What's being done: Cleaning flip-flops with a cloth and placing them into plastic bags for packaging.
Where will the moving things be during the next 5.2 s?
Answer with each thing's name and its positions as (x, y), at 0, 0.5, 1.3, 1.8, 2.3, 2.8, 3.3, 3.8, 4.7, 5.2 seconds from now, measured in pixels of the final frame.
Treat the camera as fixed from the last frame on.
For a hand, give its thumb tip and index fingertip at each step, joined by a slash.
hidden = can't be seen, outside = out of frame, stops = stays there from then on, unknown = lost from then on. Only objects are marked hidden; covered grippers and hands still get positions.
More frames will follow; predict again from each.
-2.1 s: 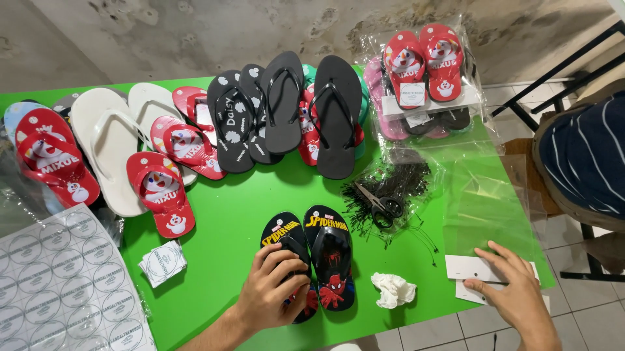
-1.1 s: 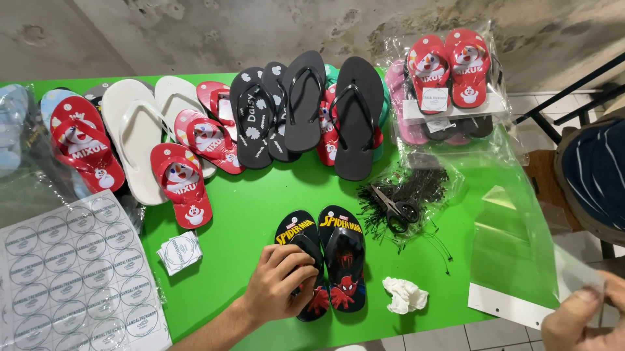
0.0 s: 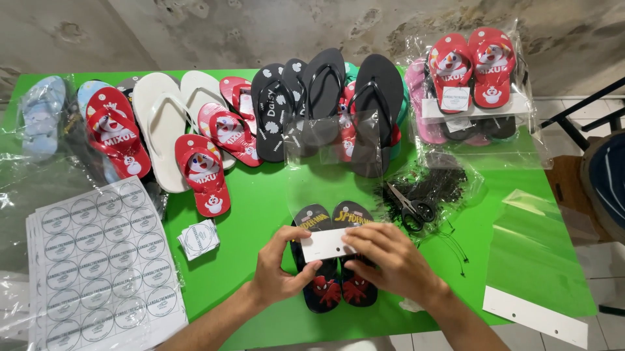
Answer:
clear plastic bag with white header: (334, 190) (326, 180) (329, 171) (329, 175) (331, 174) (349, 149) (324, 158) (306, 169) (272, 159) (282, 161)
pair of black Spider-Man flip-flops: (336, 255) (336, 255) (336, 255) (336, 255) (336, 255) (336, 255) (336, 255) (336, 255) (336, 255) (346, 284)
left hand: (317, 261)/(307, 236) (294, 246)/(284, 218) (285, 232)/(284, 213) (302, 235)/(291, 219) (286, 230)/(288, 212) (271, 199)/(277, 190) (296, 223)/(345, 188) (282, 228)/(323, 189) (266, 222)/(292, 176) (276, 231)/(301, 182)
right hand: (347, 264)/(345, 238) (377, 241)/(377, 219) (373, 243)/(380, 225) (376, 236)/(380, 222) (385, 232)/(388, 216) (395, 225)/(398, 217) (380, 235)/(383, 226) (360, 246)/(371, 206) (321, 293)/(332, 257) (360, 319)/(355, 275)

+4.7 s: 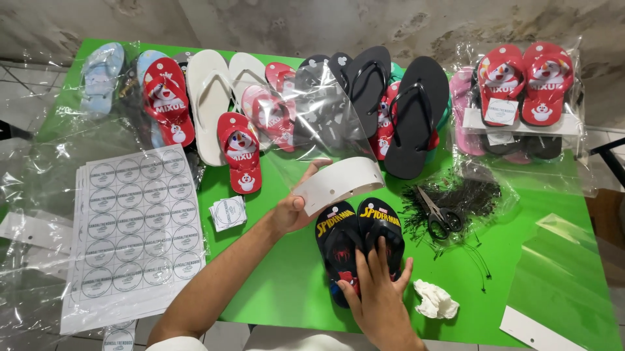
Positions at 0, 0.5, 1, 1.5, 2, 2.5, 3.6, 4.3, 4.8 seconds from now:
clear plastic bag with white header: (317, 144) (325, 148) (328, 157) (340, 172) (348, 172) (350, 182) (378, 239) (380, 246) (363, 253)
pair of black Spider-Man flip-flops: (360, 249) (372, 276) (374, 271) (365, 254) (366, 244) (366, 233) (363, 206) (369, 211) (342, 221)
left hand: (304, 203)/(332, 164) (312, 214)/(338, 172) (315, 221)/(344, 177) (317, 234)/(357, 191) (324, 248)/(364, 237) (331, 262)/(364, 245) (345, 337)/(348, 327) (314, 200)/(363, 204) (314, 175)/(320, 167)
right hand: (341, 282)/(357, 250) (384, 311)/(382, 268) (391, 296)/(383, 260) (374, 279)/(369, 248) (364, 275)/(364, 246) (357, 266)/(361, 240) (352, 238)/(364, 201) (355, 247)/(371, 207) (334, 259)/(339, 225)

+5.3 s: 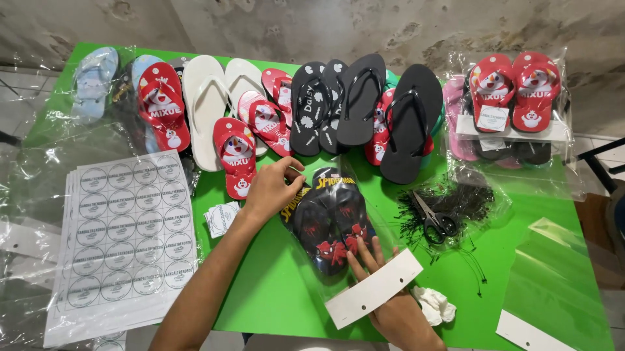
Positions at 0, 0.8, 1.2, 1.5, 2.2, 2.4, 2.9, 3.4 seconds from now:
small white paper label: (222, 218) (222, 218) (223, 219) (225, 218) (258, 239) (330, 287) (396, 328) hidden
left hand: (304, 178)/(302, 173) (279, 186)/(286, 179) (226, 237)/(220, 217) (226, 232)/(224, 222) (258, 248)/(259, 243) (328, 299)/(330, 299) (358, 329)/(350, 317) (355, 325)/(353, 319)
right hand: (350, 292)/(346, 253) (343, 292)/(349, 248) (356, 311)/(349, 282) (373, 314)/(372, 312) (418, 312)/(409, 297) (382, 303)/(381, 289) (407, 324)/(394, 324) (368, 316)/(365, 308)

